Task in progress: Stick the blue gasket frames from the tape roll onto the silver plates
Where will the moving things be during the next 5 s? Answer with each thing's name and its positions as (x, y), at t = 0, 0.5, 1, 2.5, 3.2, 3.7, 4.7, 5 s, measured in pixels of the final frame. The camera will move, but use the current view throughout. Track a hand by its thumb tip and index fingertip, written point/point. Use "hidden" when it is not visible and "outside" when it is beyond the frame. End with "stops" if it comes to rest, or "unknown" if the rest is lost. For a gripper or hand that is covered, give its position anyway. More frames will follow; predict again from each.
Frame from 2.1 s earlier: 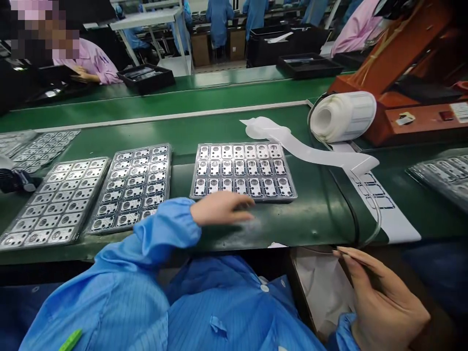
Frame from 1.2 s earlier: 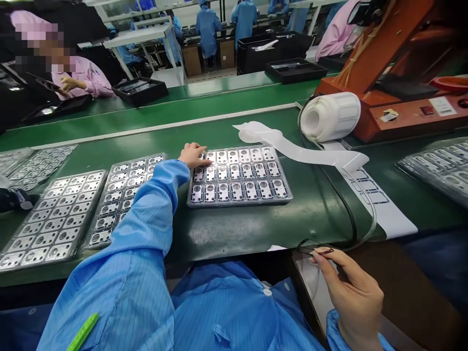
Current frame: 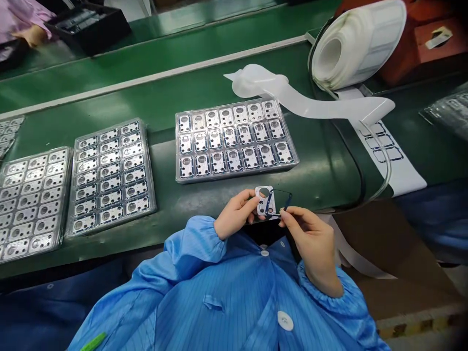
blue gasket frame: (278, 203) (271, 205) (271, 205) (268, 204) (266, 201) (266, 201) (269, 202) (269, 203)
right hand: (281, 212)/(281, 211) (277, 215)/(276, 215) (278, 214)/(276, 215) (276, 218)/(273, 214) (278, 223)/(272, 207) (279, 223)/(272, 205) (273, 207)/(273, 206) (275, 206)/(273, 208)

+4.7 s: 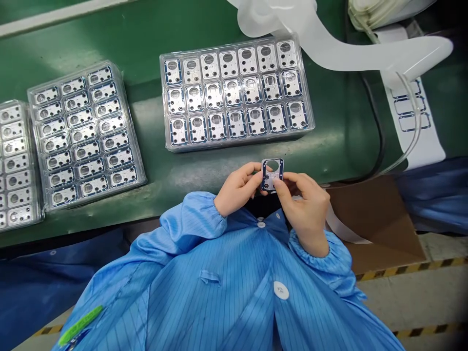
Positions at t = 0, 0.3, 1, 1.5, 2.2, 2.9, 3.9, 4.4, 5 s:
silver plate: (272, 175) (273, 176) (275, 181) (275, 182) (275, 182) (273, 191) (246, 208) (180, 60) (184, 58)
blue gasket frame: (272, 175) (273, 176) (275, 181) (275, 182) (275, 182) (273, 191) (246, 208) (180, 60) (184, 58)
left hand: (270, 172)/(272, 172) (272, 174)/(273, 173) (276, 177)/(275, 179) (277, 179)/(277, 179) (271, 174)/(277, 177) (280, 179)/(275, 186) (259, 184)/(260, 195) (179, 28)/(184, 38) (228, 133)/(228, 131)
right hand: (277, 180)/(277, 179) (280, 179)/(277, 181) (279, 177)/(279, 182) (285, 176)/(279, 180) (286, 174)/(279, 179) (285, 174)/(275, 185) (268, 207)/(260, 208) (276, 170)/(277, 159) (279, 168)/(278, 159)

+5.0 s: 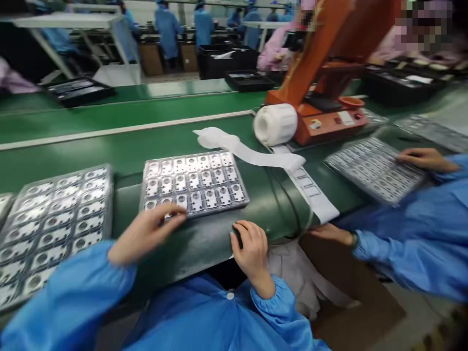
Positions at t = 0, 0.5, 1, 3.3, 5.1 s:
white tape strip with blue gaskets: (306, 183) (306, 183) (309, 186) (308, 247) (318, 236)
left hand: (188, 215)/(191, 212) (258, 265)/(262, 268) unknown
right hand: (236, 235)/(235, 227) (372, 268)/(361, 259) (334, 203)/(348, 205) (343, 316)/(334, 314) (321, 301)/(318, 305)

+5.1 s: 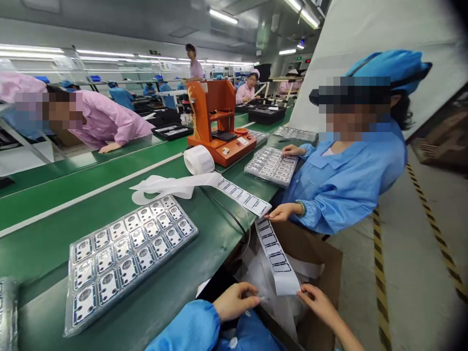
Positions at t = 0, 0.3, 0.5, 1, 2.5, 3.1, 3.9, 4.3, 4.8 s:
blue gasket frame: hidden hidden hidden (291, 284) (269, 272) (273, 280) (274, 279) (273, 267) (257, 255)
white tape strip with blue gaskets: (267, 234) (267, 232) (267, 232) (266, 226) (252, 221) (252, 222) (253, 226) (257, 224) (241, 205)
left hand: (266, 305)/(260, 296) (289, 286)/(282, 289) (286, 283)/(288, 288) (286, 264)/(284, 263) (266, 281)/(267, 273) (270, 285)/(270, 276) (275, 291)/(264, 295) (254, 310)/(254, 278) outside/(243, 326)
right hand: (294, 291)/(297, 297) (316, 315)/(311, 320) (318, 331)/(314, 337) (306, 290)/(305, 263) (285, 269)/(280, 265) (286, 273)/(285, 278) (290, 281)/(292, 286) (284, 268)/(283, 270) (261, 262)/(264, 260)

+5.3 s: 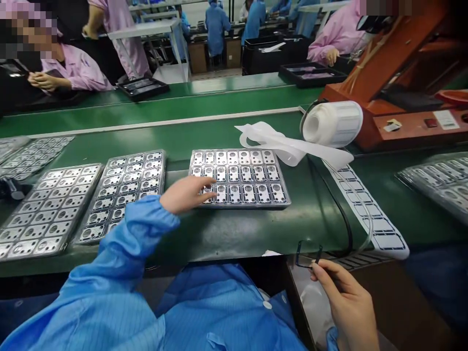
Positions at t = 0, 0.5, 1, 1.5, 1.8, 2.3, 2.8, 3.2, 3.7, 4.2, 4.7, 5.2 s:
silver plate: (222, 157) (219, 155) (225, 147) (265, 235) (270, 239) stops
blue gasket frame: (309, 255) (291, 258) (288, 249) (297, 244) (278, 244) (275, 244) (275, 243) stops
left hand: (217, 193)/(216, 181) (225, 162)/(221, 149) (227, 152)/(225, 145) (268, 233)/(264, 235) (272, 235)/(273, 240) (270, 234)/(276, 241) stops
right hand: (313, 267)/(314, 262) (298, 266)/(297, 265) (298, 254)/(293, 257) (299, 254)/(298, 253) (285, 255)/(283, 256) (281, 255)/(280, 254) (280, 255)/(279, 255) (280, 255)/(279, 255) (281, 255)/(278, 253) stops

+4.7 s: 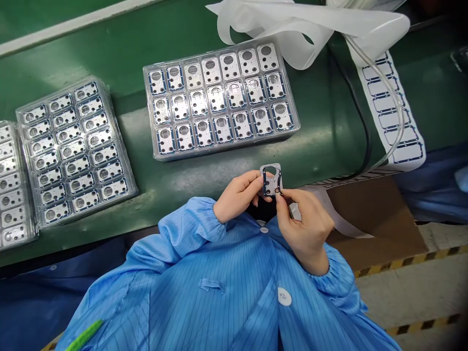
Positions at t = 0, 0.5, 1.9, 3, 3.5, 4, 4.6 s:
silver plate: (271, 179) (271, 179) (268, 176) (271, 180) (273, 185) (275, 184) (270, 196)
blue gasket frame: (271, 182) (271, 181) (269, 179) (271, 180) (273, 185) (275, 184) (270, 196)
left hand: (271, 177)/(277, 180) (270, 176)/(277, 179) (267, 173)/(274, 177) (270, 176)/(277, 179) (274, 182)/(282, 182) (278, 191)/(279, 180) (269, 178)/(275, 188)
right hand: (281, 197)/(278, 193) (281, 197)/(277, 193) (284, 198)/(280, 186) (291, 192)/(286, 184) (282, 183)/(280, 183) (283, 184)/(281, 185) (279, 192)/(276, 198)

